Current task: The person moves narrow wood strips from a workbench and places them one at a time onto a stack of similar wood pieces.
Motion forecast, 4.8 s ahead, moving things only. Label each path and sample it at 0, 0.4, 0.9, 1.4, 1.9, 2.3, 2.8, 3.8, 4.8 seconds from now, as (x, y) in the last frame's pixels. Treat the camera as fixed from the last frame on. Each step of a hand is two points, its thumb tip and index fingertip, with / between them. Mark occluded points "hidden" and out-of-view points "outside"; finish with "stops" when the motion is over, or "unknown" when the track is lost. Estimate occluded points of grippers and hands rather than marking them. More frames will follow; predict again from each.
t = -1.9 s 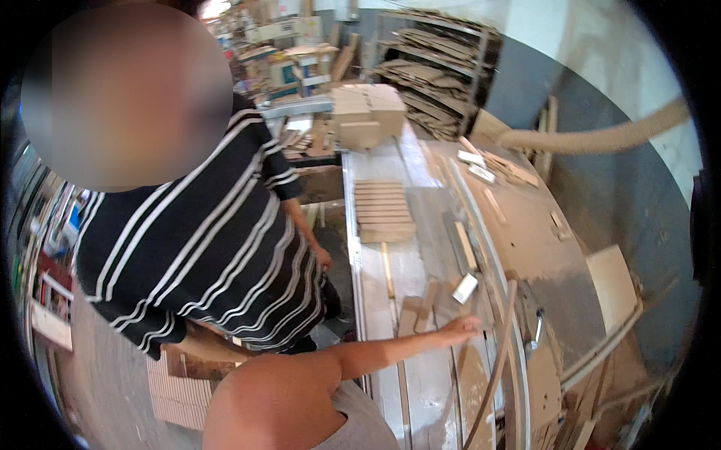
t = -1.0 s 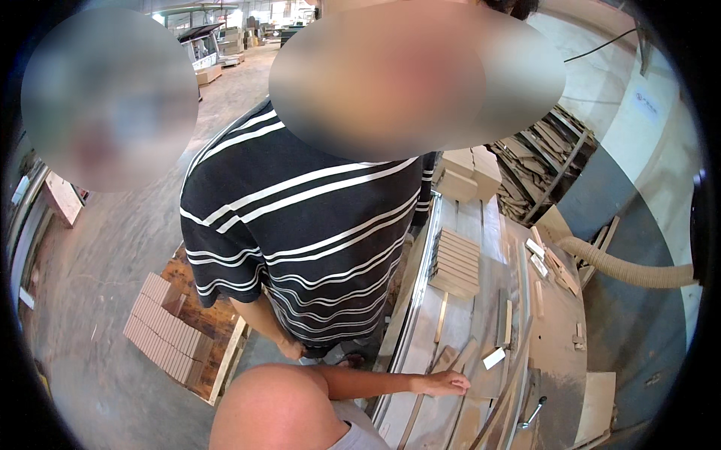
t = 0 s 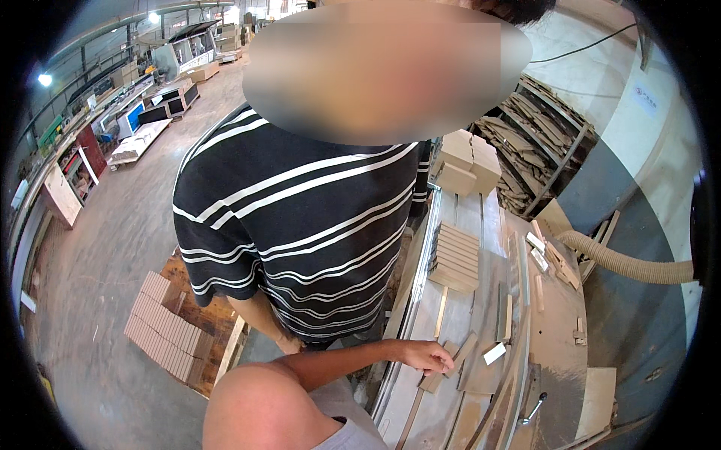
long thin wood strip: (504, 391) (504, 388) (497, 390) (494, 393) (481, 421) outside outside (490, 444) (524, 384)
left hand: (445, 372)/(452, 371) (449, 374)/(455, 373) (448, 376)/(454, 377) (450, 378)/(456, 378) (445, 386)/(454, 382) (441, 393)/(448, 393) (444, 392)/(449, 392) (440, 389)/(447, 389) (448, 366)/(452, 367)
right hand: outside outside outside outside outside outside outside outside (527, 442)/outside

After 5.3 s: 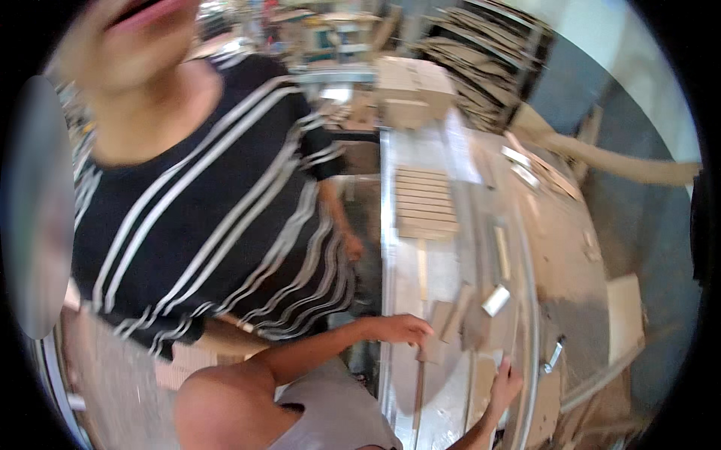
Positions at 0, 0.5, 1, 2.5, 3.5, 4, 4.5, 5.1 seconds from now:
long thin wood strip: (514, 298) (446, 319) (446, 296) (446, 291) (449, 279) stops
left hand: (422, 340)/(431, 337) (299, 374)/(315, 356) (282, 373)/(286, 378) (294, 383)/(292, 384) stops
right hand: (505, 359)/(501, 371) (424, 357)/(418, 368) (429, 342)/(423, 355) stops

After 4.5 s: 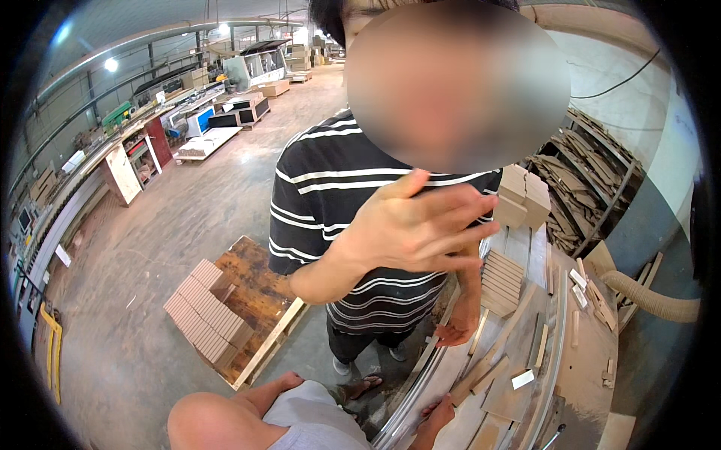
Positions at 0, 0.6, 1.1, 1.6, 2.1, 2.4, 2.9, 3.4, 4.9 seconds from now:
left hand: (305, 382)/(300, 382) (305, 381)/(301, 382) (305, 381)/(301, 382) (377, 383)/(390, 371) (437, 381)/(455, 354) outside outside outside outside

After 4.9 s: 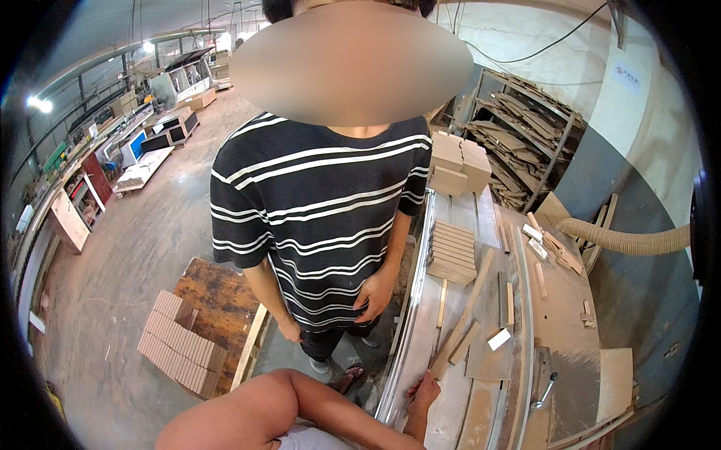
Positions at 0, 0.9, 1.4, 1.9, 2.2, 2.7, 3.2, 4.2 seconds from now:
long thin wood strip: (469, 313) (467, 313) (468, 311) (465, 312) (464, 308) (460, 304) (504, 399) (509, 382)
left hand: outside outside outside outside outside (320, 382)/(318, 382) (269, 367)/(269, 373) (282, 348)/(281, 351)
right hand: (430, 372)/(422, 382) (431, 371)/(424, 381) (433, 371)/(424, 381) (431, 370)/(423, 383) (428, 373)/(421, 383) (427, 380)/(418, 392) outside (464, 362)/(473, 366)

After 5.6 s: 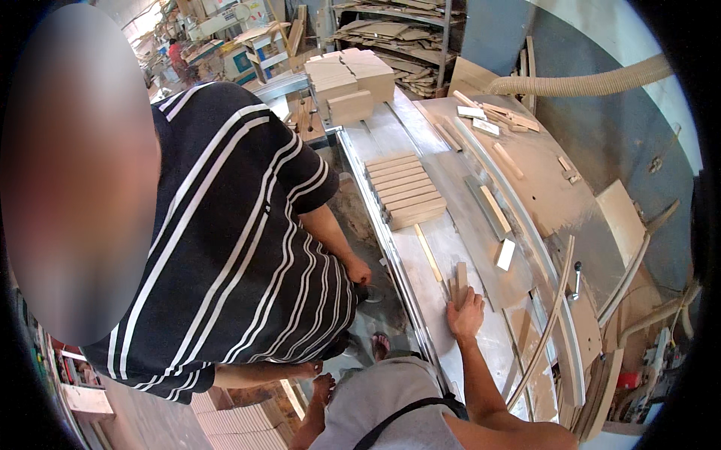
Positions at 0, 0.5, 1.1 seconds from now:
left hand: (331, 375)/(332, 379) (332, 380)/(334, 379) (346, 385)/(349, 387)

